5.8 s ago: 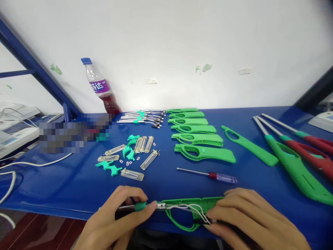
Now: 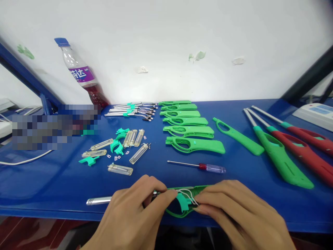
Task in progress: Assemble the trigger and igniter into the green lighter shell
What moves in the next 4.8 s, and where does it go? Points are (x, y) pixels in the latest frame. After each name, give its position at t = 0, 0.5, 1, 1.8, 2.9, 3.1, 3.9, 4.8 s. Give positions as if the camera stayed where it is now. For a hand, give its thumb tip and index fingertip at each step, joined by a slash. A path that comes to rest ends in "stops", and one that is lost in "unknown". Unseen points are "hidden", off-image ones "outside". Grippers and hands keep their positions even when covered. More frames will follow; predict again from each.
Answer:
metal igniter tube with teal collar and wires: (104, 201) (104, 200) (104, 204) (106, 202) (108, 199) (108, 199) (105, 199) (111, 200)
left hand: (155, 198)/(177, 194) (156, 198)/(178, 196) (158, 198)/(179, 194) (157, 199)/(178, 197) (152, 199)/(180, 193) (153, 198)/(180, 193) (158, 201)/(176, 190) (175, 206)/(186, 195)
right hand: (206, 203)/(196, 204) (207, 205)/(201, 210) (205, 204)/(199, 207) (204, 199)/(201, 207) (205, 207)/(205, 209) (204, 205)/(204, 209) (205, 205)/(205, 207) (206, 202)/(202, 209)

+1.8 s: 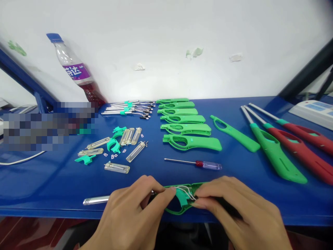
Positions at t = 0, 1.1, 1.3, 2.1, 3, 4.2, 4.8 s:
metal igniter tube with teal collar and wires: (101, 200) (104, 197) (103, 197) (99, 198) (106, 198) (106, 198) (151, 193)
left hand: (153, 196)/(174, 194) (149, 196)/(176, 191) (150, 196)/(176, 190) (154, 199)/(172, 187) (171, 203)/(182, 192) (171, 206)/(180, 196) (137, 195)/(153, 195)
right hand: (200, 195)/(196, 203) (200, 203)/(200, 205) (199, 201)/(200, 205) (201, 201)/(201, 203) (201, 199)/(197, 206) (198, 203)/(195, 206) (196, 207)/(181, 198)

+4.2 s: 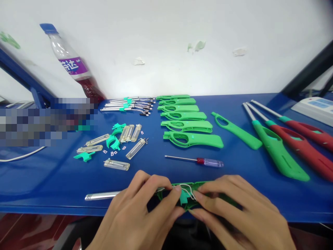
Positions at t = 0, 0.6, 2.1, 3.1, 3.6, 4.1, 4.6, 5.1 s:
metal igniter tube with teal collar and wires: (105, 195) (151, 190) (157, 187) (138, 185) stops
teal plastic trigger: (184, 197) (180, 192) (183, 192) (185, 189) stops
left hand: (172, 203)/(181, 193) (137, 192)/(153, 192) (144, 186)/(157, 191) (104, 142)/(108, 140) (113, 146)/(113, 145) (120, 149)/(125, 149) (126, 146)/(128, 148) (132, 147)/(133, 145)
right hand: (200, 200)/(196, 203) (197, 204)/(182, 196) (201, 199)/(189, 193) (207, 196)/(201, 183) (206, 196)/(200, 179) (203, 196)/(198, 178) (202, 195)/(198, 177) (203, 193)/(197, 179)

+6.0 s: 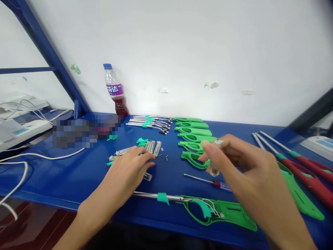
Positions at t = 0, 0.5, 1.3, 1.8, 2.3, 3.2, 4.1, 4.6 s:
metal igniter tube with teal collar and wires: (162, 197) (162, 197) (162, 197) (162, 197) (162, 197) (162, 197) (162, 197) (140, 193)
clear plastic gas tank: (215, 157) (215, 156) (196, 153) (179, 166) (180, 165) (170, 170) (192, 157) (241, 206)
small metal clip: hidden hidden (163, 157) (169, 163) (169, 163) (163, 170) (184, 157) (232, 209)
left hand: (151, 161)/(153, 163) (148, 159)/(152, 159) (159, 158)/(165, 161) (169, 160)/(171, 165) (169, 160)/(170, 163) (164, 163)/(161, 179) (170, 167)/(176, 148) (193, 202)/(202, 194)
right hand: (204, 145)/(210, 165) (202, 147)/(210, 163) (187, 154)/(185, 154) (177, 167)/(168, 166) (177, 167)/(169, 166) (176, 168)/(163, 165) (193, 159)/(185, 155) (221, 196)/(214, 197)

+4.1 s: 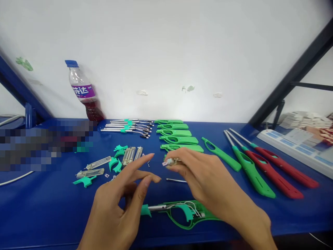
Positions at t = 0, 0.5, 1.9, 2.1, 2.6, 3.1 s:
green lighter shell half: (198, 212) (203, 211) (191, 212) (192, 213) (192, 211) (192, 209)
metal igniter tube with teal collar and wires: (148, 209) (116, 213) (113, 217) (116, 210) stops
clear plastic gas tank: (172, 162) (219, 203) (202, 214) (205, 225) (205, 222) (209, 216)
small metal clip: (164, 164) (212, 207) (198, 221) (200, 233) (200, 229) (204, 224)
left hand: (149, 177)/(154, 155) (176, 209)/(184, 198) (167, 206)/(181, 202) (166, 206)/(181, 202) (163, 205)/(180, 205) (166, 206)/(181, 209)
right hand: (173, 164)/(165, 161) (202, 197)/(196, 199) (203, 196)/(190, 196) (206, 203)/(193, 206) (207, 210)/(191, 200) (207, 201)/(193, 195)

